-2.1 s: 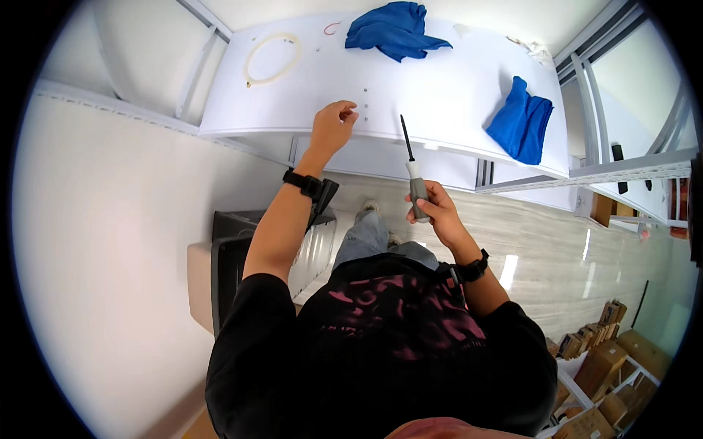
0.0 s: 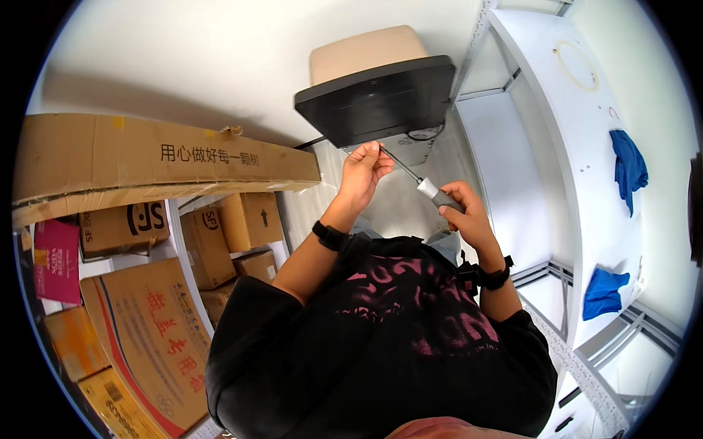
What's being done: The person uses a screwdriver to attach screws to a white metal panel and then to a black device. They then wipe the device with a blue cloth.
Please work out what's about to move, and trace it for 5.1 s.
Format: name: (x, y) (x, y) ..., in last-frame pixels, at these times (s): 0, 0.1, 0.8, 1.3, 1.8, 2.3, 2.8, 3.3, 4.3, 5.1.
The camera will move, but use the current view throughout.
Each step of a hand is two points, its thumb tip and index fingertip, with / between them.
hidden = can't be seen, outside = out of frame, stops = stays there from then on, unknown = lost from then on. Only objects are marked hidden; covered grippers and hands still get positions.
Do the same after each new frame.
gray-handled screwdriver: (425, 185) (412, 186) (356, 156) (356, 147) (354, 140) (350, 138) (352, 138) (356, 137) (363, 141) (472, 167)
small metal screw: (380, 147) (368, 146) (329, 101) hidden hidden hidden hidden hidden hidden hidden
left hand: (372, 143)/(381, 148) (362, 143)/(372, 147) (334, 104)/(331, 80) (336, 103)/(337, 82) (337, 98)/(338, 79) (336, 95)/(338, 76) (339, 96)/(340, 78) (339, 95)/(341, 77) (336, 88)/(340, 72) (360, 97)/(360, 73)
right hand: (442, 209)/(441, 194) (429, 212)/(429, 196) (361, 179)/(367, 168) (357, 183)/(368, 159) (360, 174)/(379, 162) (351, 173)/(376, 163) (359, 172)/(388, 164) (358, 167)/(384, 162) (373, 171)/(380, 169) (488, 203)/(484, 198)

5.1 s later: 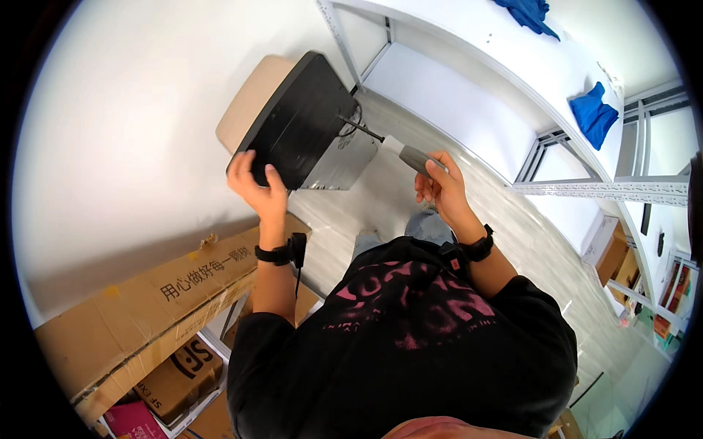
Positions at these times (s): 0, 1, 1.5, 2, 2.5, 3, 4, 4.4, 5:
gray-handled screwdriver: (393, 145) (515, 85) (515, 61) (481, 66) (462, 130) (410, 164) (327, 210) (323, 209) (319, 204)
small metal screw: (490, 35) (482, 18) (479, 12) (442, 20) (417, 110) (347, 172) (282, 195) (281, 191) hidden
left hand: (268, 167)/(252, 152) (462, 32)/(460, 27) (466, 35)/(466, 34) (418, 39)/(426, 42) (385, 128)/(394, 126) (346, 172)/(353, 172) (292, 190)/(298, 187) (292, 187)/(297, 186) (293, 182)/(283, 173)
right hand: (429, 162)/(424, 160) (528, 104)/(521, 100) (528, 76)/(522, 75) (502, 79)/(495, 73) (492, 134)/(478, 127) (440, 158)/(430, 154) (342, 224)/(343, 212) (336, 224)/(338, 211) (334, 225)/(338, 205)

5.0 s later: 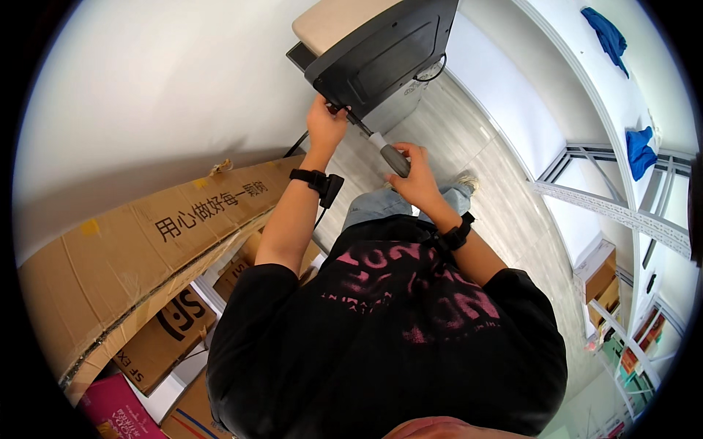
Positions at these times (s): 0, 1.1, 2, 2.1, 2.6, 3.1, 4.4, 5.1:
gray-handled screwdriver: (377, 140) (375, 133) (370, 134) (369, 136) (362, 142) (364, 140) (367, 141) (416, 145)
left hand: (344, 109)/(334, 96) (342, 102)/(330, 91) (337, 103)/(327, 90) (337, 106)/(326, 93) (331, 110)/(320, 97) (329, 112)/(318, 102) (328, 113)/(320, 108) (329, 110)/(319, 102)
right hand: (390, 168)/(398, 147) (394, 150)/(397, 143) (390, 144)/(391, 146) (388, 146)/(390, 148) (377, 153)/(379, 153) (382, 151)/(382, 151) (383, 143)/(380, 150) (432, 153)/(426, 158)

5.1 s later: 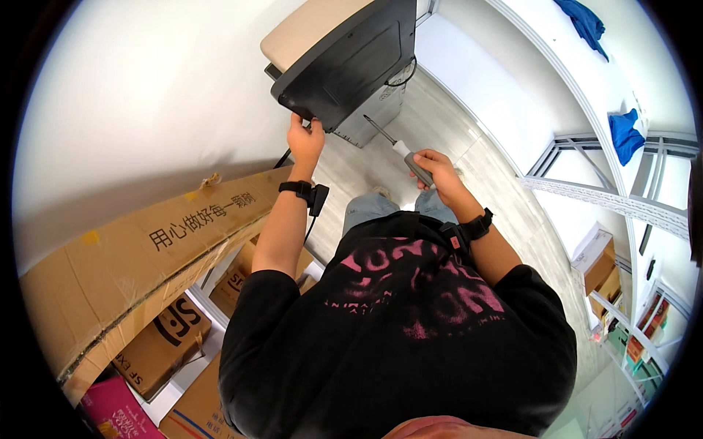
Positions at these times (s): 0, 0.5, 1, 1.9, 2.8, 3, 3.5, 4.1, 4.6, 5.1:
gray-handled screwdriver: (401, 148) (455, 123) (551, 110) (517, 110) (391, 171) (373, 167) (364, 159) (363, 152) stops
small metal screw: hidden hidden (527, 23) (478, 57) (350, 145) (340, 137) (337, 129) hidden hidden hidden
left hand: (315, 119)/(305, 111) (357, 123)/(355, 122) (520, 34)/(514, 25) (471, 54)/(474, 56) (345, 146)/(351, 146) (336, 139)/(341, 138) (334, 131)/(338, 131) (330, 128)/(323, 121) stops
right hand: (417, 155)/(412, 160) (467, 140)/(461, 138) (554, 128)/(549, 124) (532, 130)/(524, 121) (405, 183)/(405, 174) (382, 180)/(385, 174) (370, 174)/(374, 168) (371, 171)/(377, 157) (371, 171)/(376, 154) (374, 171)/(384, 160)

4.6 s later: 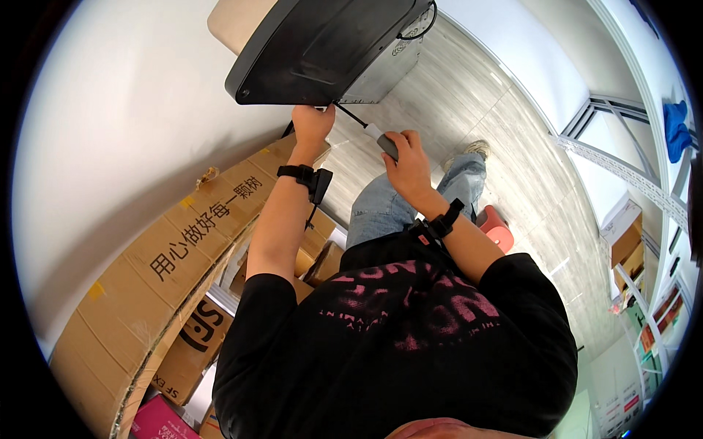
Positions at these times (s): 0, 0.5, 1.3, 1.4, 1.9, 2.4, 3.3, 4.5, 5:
gray-handled screwdriver: (372, 131) (371, 131) (371, 130) (371, 129) (371, 128) (367, 126) (415, 128) (631, 39) (622, 26)
folded bright blue cloth: (677, 131) (677, 131) (677, 131) (677, 131) (677, 131) (677, 131) (677, 131) (677, 131) (674, 106)
left hand: (331, 103)/(326, 96) (330, 100)/(326, 98) (331, 102)/(322, 94) (330, 103)/(321, 94) (330, 101)/(321, 93) (324, 102)/(317, 97) (333, 93)/(320, 84) (633, 50)/(623, 32) (625, 37)/(617, 18)
right hand: (385, 156)/(389, 136) (389, 152)/(400, 138) (400, 139)/(395, 141) (402, 138)/(396, 140) (396, 141)/(394, 141) (391, 136)/(391, 138) (444, 145)/(439, 156) (631, 78)/(630, 74) (657, 80)/(671, 105)

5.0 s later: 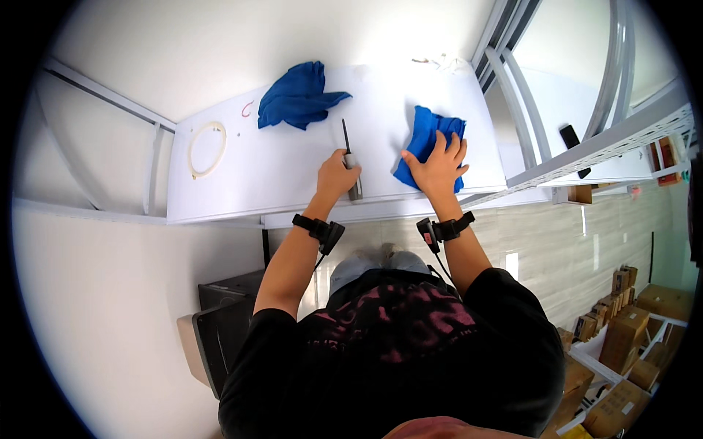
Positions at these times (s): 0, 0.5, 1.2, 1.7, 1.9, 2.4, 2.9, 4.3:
gray-handled screwdriver: (350, 160) (353, 163) (399, 175) stops
folded bright blue cloth: (432, 148) (435, 155) (331, 257) (282, 370) (246, 378) (236, 362) (245, 396) (245, 385)
left hand: (359, 167)/(346, 153) (360, 170)/(342, 158) (350, 261)/(324, 240) (294, 358)/(292, 344) (275, 387)/(260, 387) (274, 376)/(264, 374) (270, 379)/(265, 378) (278, 389)/(267, 388)
right hand: (404, 154)/(441, 134) (430, 161)/(444, 145) (356, 259)/(343, 232) (302, 364)/(273, 339) (270, 348)/(238, 345) (259, 334)/(241, 339) (266, 392)/(256, 393) (265, 367)/(255, 372)

